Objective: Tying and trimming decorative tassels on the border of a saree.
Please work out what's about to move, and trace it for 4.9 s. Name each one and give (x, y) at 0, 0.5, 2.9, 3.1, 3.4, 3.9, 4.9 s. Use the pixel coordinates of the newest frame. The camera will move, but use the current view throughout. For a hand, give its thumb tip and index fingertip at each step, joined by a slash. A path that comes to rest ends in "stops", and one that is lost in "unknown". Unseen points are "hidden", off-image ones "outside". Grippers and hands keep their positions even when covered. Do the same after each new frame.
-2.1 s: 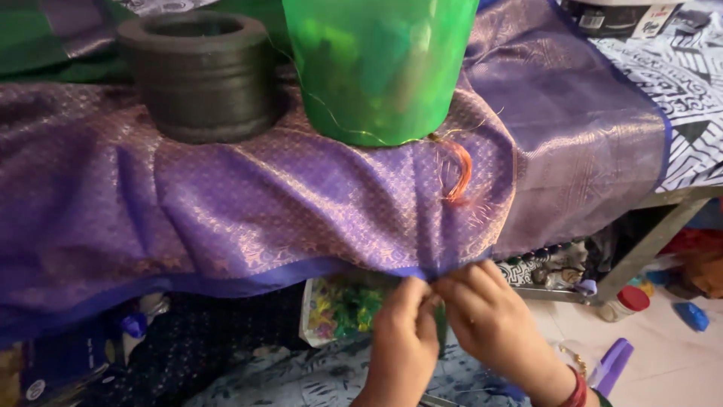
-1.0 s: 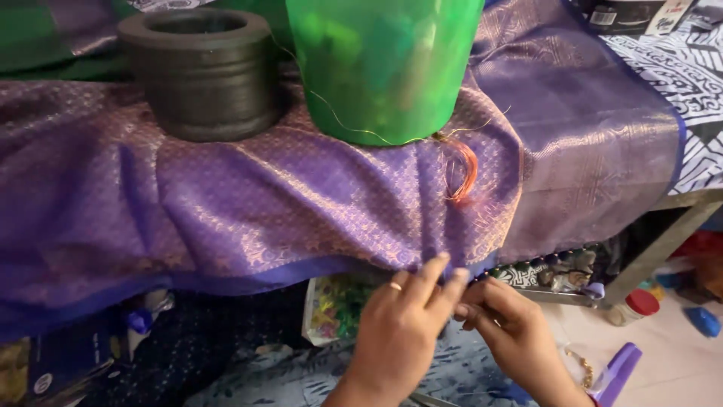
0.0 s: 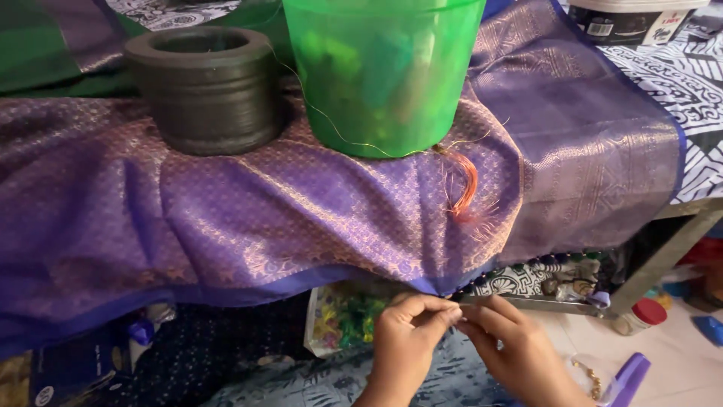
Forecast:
black-handled scissors: hidden hidden hidden (523, 380) (519, 365) (580, 364) (536, 365)
dark green thread bundle: (437, 328) (435, 337) hidden hidden hidden hidden (445, 360)
left hand: (457, 310)/(453, 310) (438, 313)/(437, 313) (439, 307)/(435, 308) (423, 314)/(422, 314) (424, 316)/(422, 314) (370, 284)/(372, 297) (455, 316)/(464, 309)
right hand: (469, 329)/(464, 313) (454, 313)/(453, 287) unknown

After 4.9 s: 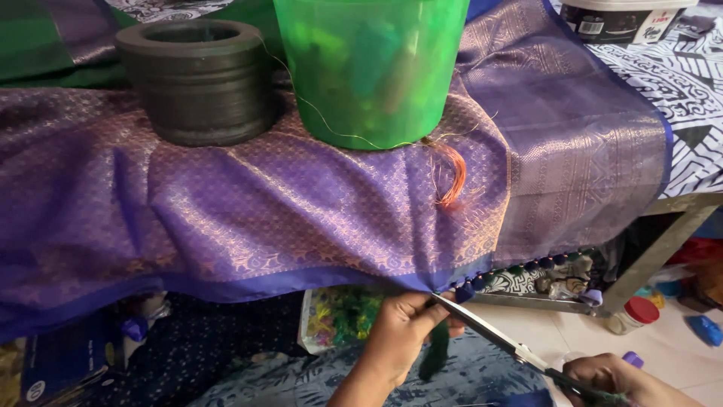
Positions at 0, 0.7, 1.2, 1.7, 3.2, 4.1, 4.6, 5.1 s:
black-handled scissors: (529, 357) (569, 325) (516, 300) (504, 302) hidden hidden hidden hidden
dark green thread bundle: (436, 349) (425, 322) (427, 323) (432, 324) (463, 302) hidden hidden hidden
purple and gold silk saree: (337, 202) (338, 204) (336, 196) (340, 195) (350, 205) stops
left hand: (446, 306)/(455, 299) (432, 289)/(440, 292) (427, 297)/(439, 300) (429, 305)/(439, 309) (436, 265)/(440, 276) (418, 267)/(432, 277) (419, 301)/(423, 298) (424, 305)/(431, 301)
right hand: (585, 401)/(575, 367) (623, 396)/(613, 336) (565, 359)/(557, 309) (548, 361)/(541, 322) (507, 307)/(502, 291) (454, 318)/(451, 319) (442, 310)/(434, 314) (449, 308)/(442, 311)

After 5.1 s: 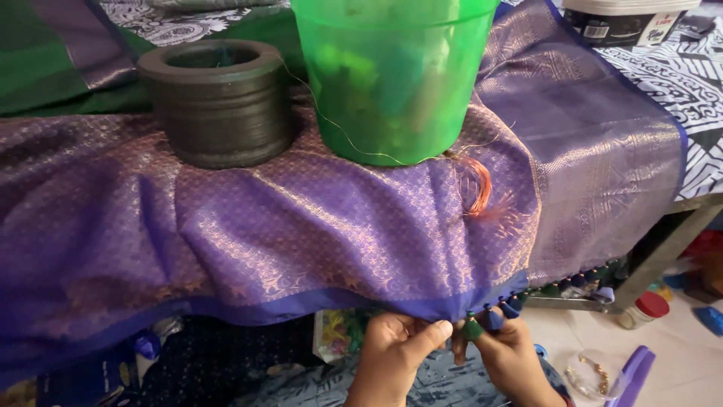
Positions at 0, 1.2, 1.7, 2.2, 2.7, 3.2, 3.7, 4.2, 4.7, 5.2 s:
turquoise comb: hidden hidden hidden hidden hidden hidden hidden hidden outside (472, 395)
dark green thread bundle: hidden hidden (453, 341) (444, 338) (485, 276) (544, 308) (437, 324) (436, 323) (423, 336) (438, 334)
thin metal needle: hidden hidden (474, 308) (480, 283) (611, 191) hidden hidden hidden hidden hidden
left hand: (445, 328)/(452, 323) (449, 316)/(460, 333) (449, 305)/(463, 321) (440, 298)/(457, 300) (440, 295)/(454, 301) (442, 321)/(446, 311) (433, 313)/(445, 313) (428, 310)/(428, 302) (436, 296)/(437, 288) (440, 301)/(445, 296)
right hand: (468, 325)/(460, 329) (472, 322)/(474, 308) (487, 298)/(492, 300) (491, 272)/(490, 271) (642, 168)/(651, 173) outside/(722, 280) (475, 389)/(450, 381) (449, 303)/(449, 314) outside outside/(466, 385)

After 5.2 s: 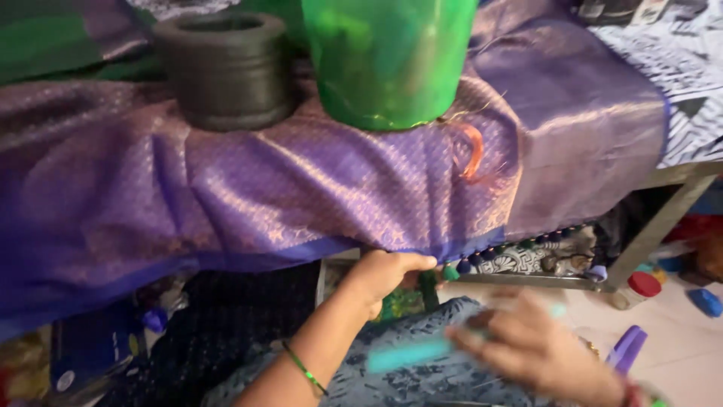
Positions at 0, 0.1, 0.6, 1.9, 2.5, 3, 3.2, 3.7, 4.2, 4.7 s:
turquoise comb: (458, 341) (492, 278) (495, 325) hidden hidden hidden hidden hidden hidden hidden
dark green thread bundle: (428, 291) (431, 300) (421, 299) (421, 295) (426, 321) (431, 308) (427, 322) (430, 299) (455, 308) (446, 308)
purple and gold silk saree: (350, 179) (349, 181) (353, 184) (345, 179) (366, 192) (355, 190) stops
left hand: (431, 260)/(436, 257) (432, 261)/(437, 261) (429, 264)/(434, 270) (423, 270)/(434, 278) (431, 276)/(431, 272) (431, 280)/(426, 277) (433, 274)/(434, 277) (424, 278)/(410, 267) (439, 277)/(448, 282) (442, 279)/(436, 273)
right hand: (482, 355)/(452, 331) (503, 306)/(468, 281) (505, 325)/(472, 319) unknown

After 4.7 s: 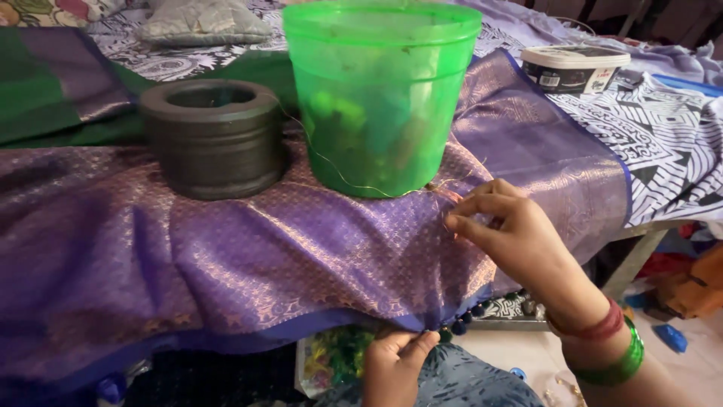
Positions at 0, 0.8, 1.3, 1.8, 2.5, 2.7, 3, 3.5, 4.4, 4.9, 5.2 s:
dark green thread bundle: (441, 366) (426, 369) hidden hidden hidden hidden hidden hidden hidden hidden (414, 376)
strand of gold thread: hidden hidden hidden hidden (420, 363) (421, 369) (441, 378) (436, 384) (409, 334) (415, 336) (418, 338)
purple and gold silk saree: (339, 251) (341, 251) (346, 241) (346, 242) (346, 240) (347, 239) (348, 238) (347, 236) (343, 237) (346, 245) (343, 234)
left hand: (434, 336)/(427, 329) (436, 335)/(434, 342) (420, 323)/(428, 327) (417, 321)/(426, 322) (439, 333)/(448, 344) (431, 328)/(441, 338) (429, 326)/(441, 333) (426, 328)/(437, 335) (423, 338)/(422, 347) (408, 333)/(406, 321) (420, 341)/(422, 338)
right hand: (455, 225)/(456, 219) (486, 297)/(483, 285) (486, 378)/(489, 373) (596, 375)/(604, 384) (449, 404)/(425, 360) (442, 404)/(425, 356) outside/(462, 358) (458, 395)/(461, 360) (423, 342)/(400, 328) (413, 319)/(404, 310) (434, 340)/(427, 325)

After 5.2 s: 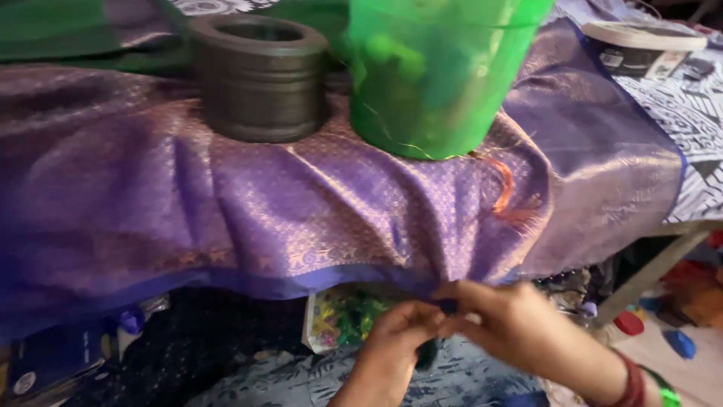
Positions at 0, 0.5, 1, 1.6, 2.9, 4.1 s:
dark green thread bundle: (426, 354) (435, 343) (432, 366) (409, 327) (436, 328) hidden
left hand: (437, 321)/(438, 319) (435, 323)/(433, 320) (437, 322)/(432, 314) (435, 318)/(428, 310) (434, 315)/(424, 311) (444, 315)/(439, 316)
right hand: (454, 321)/(449, 305) (483, 344)/(462, 332) (446, 308)/(440, 290) (448, 313)/(423, 299) (445, 307)/(443, 313) (460, 317)/(452, 289)

